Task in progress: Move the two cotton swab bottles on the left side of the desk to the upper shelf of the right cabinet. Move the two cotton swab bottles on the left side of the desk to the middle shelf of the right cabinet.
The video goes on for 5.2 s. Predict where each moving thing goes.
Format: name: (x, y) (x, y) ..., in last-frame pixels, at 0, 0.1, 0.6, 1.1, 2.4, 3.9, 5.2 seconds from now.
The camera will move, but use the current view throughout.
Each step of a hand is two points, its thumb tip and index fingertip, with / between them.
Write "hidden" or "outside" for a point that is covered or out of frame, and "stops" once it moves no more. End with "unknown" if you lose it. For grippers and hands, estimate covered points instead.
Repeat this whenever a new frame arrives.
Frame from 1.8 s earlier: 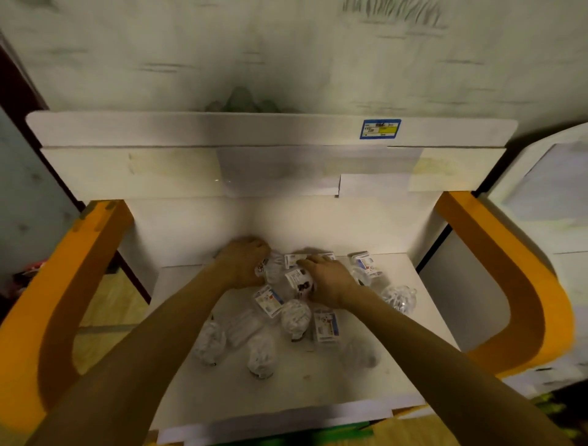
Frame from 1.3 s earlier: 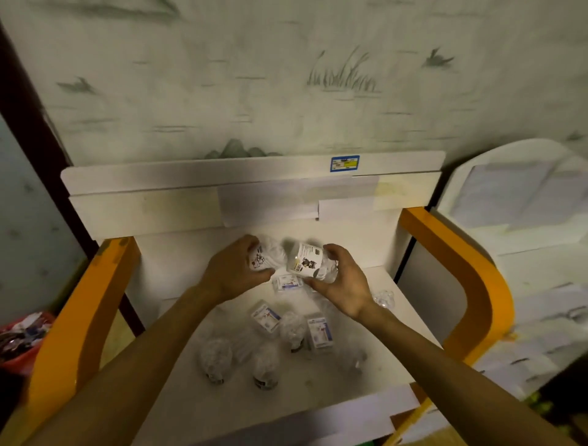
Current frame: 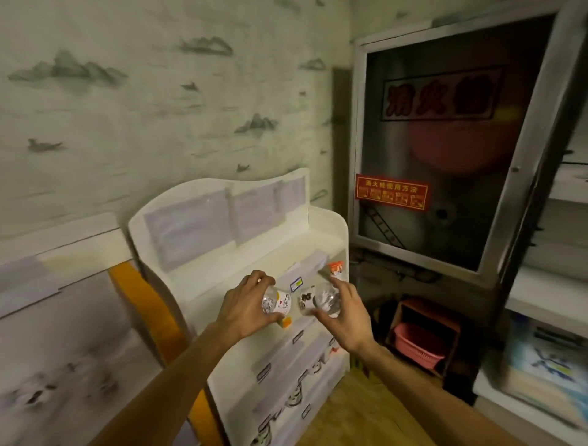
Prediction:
clear cotton swab bottle: (276, 301) (282, 297) (284, 281) (272, 272) (268, 266) stops
clear cotton swab bottle: (319, 300) (329, 295) (319, 276) (299, 262) (295, 254) stops
clear cotton swab bottle: outside outside outside outside outside outside (253, 377)
clear cotton swab bottle: hidden hidden hidden hidden hidden outside (300, 379)
left hand: (285, 316)/(275, 281) (289, 312)/(281, 277) (289, 290)/(279, 266) (279, 275)/(268, 256) (222, 344)/(210, 333) outside (265, 386)/(249, 354)
right hand: (311, 307)/(331, 277) (322, 303)/(338, 275) (316, 281)/(327, 259) (295, 266)/(300, 247) (222, 328)/(216, 326) outside (296, 370)/(304, 374)

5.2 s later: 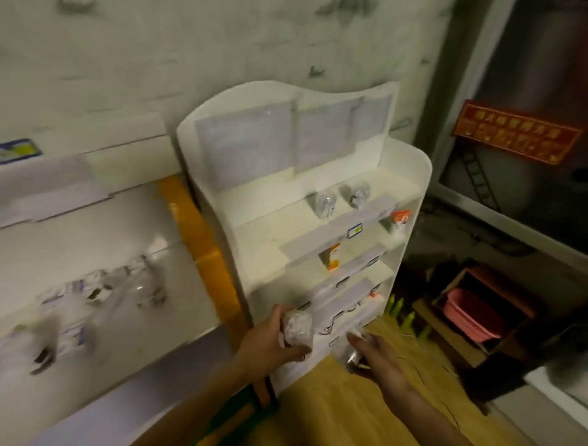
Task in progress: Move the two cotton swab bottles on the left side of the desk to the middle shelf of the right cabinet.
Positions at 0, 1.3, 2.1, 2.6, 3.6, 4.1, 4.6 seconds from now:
clear cotton swab bottle: (298, 329) (394, 195) (388, 182) stops
clear cotton swab bottle: (352, 349) (426, 214) (395, 181) (395, 173) stops
left hand: (313, 350)/(298, 308) (407, 195)/(389, 183) (399, 182)/(380, 166) (366, 175)/(351, 169) (69, 380)/(10, 377) outside outside
right hand: (348, 337)/(354, 338) (420, 208)/(427, 197) (408, 181)/(400, 164) (374, 175)/(369, 163) (109, 374)/(93, 337) (16, 374)/outside (13, 376)/outside

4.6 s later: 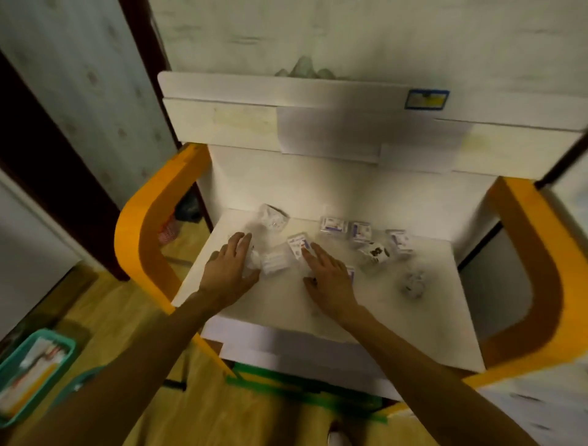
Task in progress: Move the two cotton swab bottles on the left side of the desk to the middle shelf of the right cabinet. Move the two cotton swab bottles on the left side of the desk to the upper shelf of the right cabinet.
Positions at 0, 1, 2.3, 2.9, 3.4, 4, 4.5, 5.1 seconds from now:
clear cotton swab bottle: (251, 260) outside outside outside outside hidden hidden hidden
left hand: (263, 268)/(246, 235) outside/(567, 417) outside outside outside outside (491, 313)/(433, 270) (277, 281)/(246, 252)
right hand: (308, 280)/(305, 248) outside outside outside outside outside (529, 288)/(514, 238) (324, 257)/(328, 233)

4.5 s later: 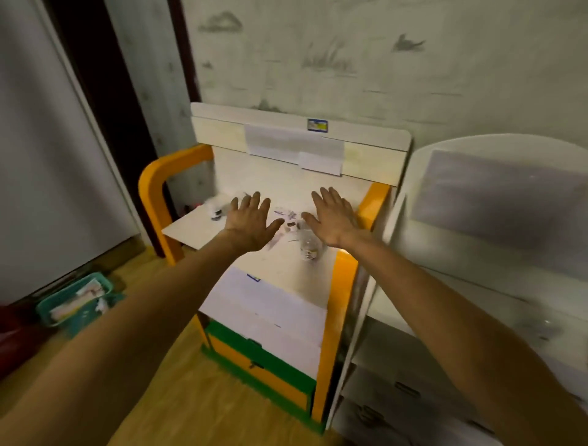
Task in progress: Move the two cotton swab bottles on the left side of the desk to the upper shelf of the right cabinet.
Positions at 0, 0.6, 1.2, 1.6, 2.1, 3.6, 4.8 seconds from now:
clear cotton swab bottle: (217, 208) (217, 208) (217, 208) (225, 201) (233, 197) (573, 385) outside
clear cotton swab bottle: (243, 201) (243, 201) (243, 201) (240, 200) (249, 197) outside outside
left hand: (280, 219)/(265, 198) (209, 213)/(199, 195) (214, 206)/(211, 190) (227, 203)/(227, 191) (234, 197)/(233, 186) (567, 399)/outside outside
right hand: (306, 211)/(316, 191) (246, 211)/(259, 203) (232, 201)/(244, 190) (232, 203)/(242, 191) (237, 198)/(254, 189) outside outside

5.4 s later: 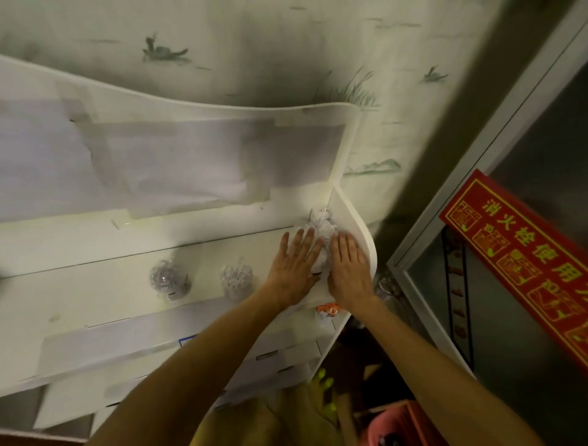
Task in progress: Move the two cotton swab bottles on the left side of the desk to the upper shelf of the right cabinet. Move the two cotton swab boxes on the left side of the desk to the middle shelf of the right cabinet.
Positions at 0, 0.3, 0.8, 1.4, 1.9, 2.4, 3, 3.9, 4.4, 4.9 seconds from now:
left hand: (320, 273)/(317, 236) (308, 261)/(293, 222) (85, 245)/(62, 195) outside outside outside outside outside outside outside
right hand: (333, 275)/(338, 237) (331, 269)/(343, 224) (143, 242)/(161, 197) outside outside outside outside outside outside outside

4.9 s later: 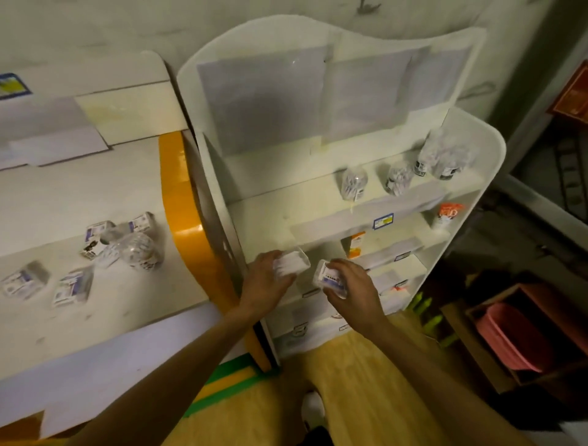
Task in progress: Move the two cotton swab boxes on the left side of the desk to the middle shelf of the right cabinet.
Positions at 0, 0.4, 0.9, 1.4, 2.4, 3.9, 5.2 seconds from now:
small cotton swab box: (292, 263) (285, 229) (281, 216) hidden hidden hidden (265, 218)
small cotton swab box: (331, 278) (320, 229) (296, 214) (292, 204) stops
small cotton swab box: (23, 282) (23, 282) (23, 282) (23, 282) (23, 282) (35, 330) (294, 267)
small cotton swab box: (73, 287) (73, 287) (73, 287) (73, 287) (73, 287) (74, 338) (326, 266)
left hand: (298, 273)/(284, 253) (286, 238)/(279, 224) (279, 234)/(271, 218) (289, 210)/(269, 187) (38, 362)/outside (38, 345)/(25, 312) (310, 278)/(287, 248)
right hand: (324, 289)/(329, 265) (320, 244)/(316, 224) (302, 218)/(292, 207) (296, 202)/(292, 186) (74, 345)/(59, 309) (56, 358)/(59, 328) (323, 283)/(324, 256)

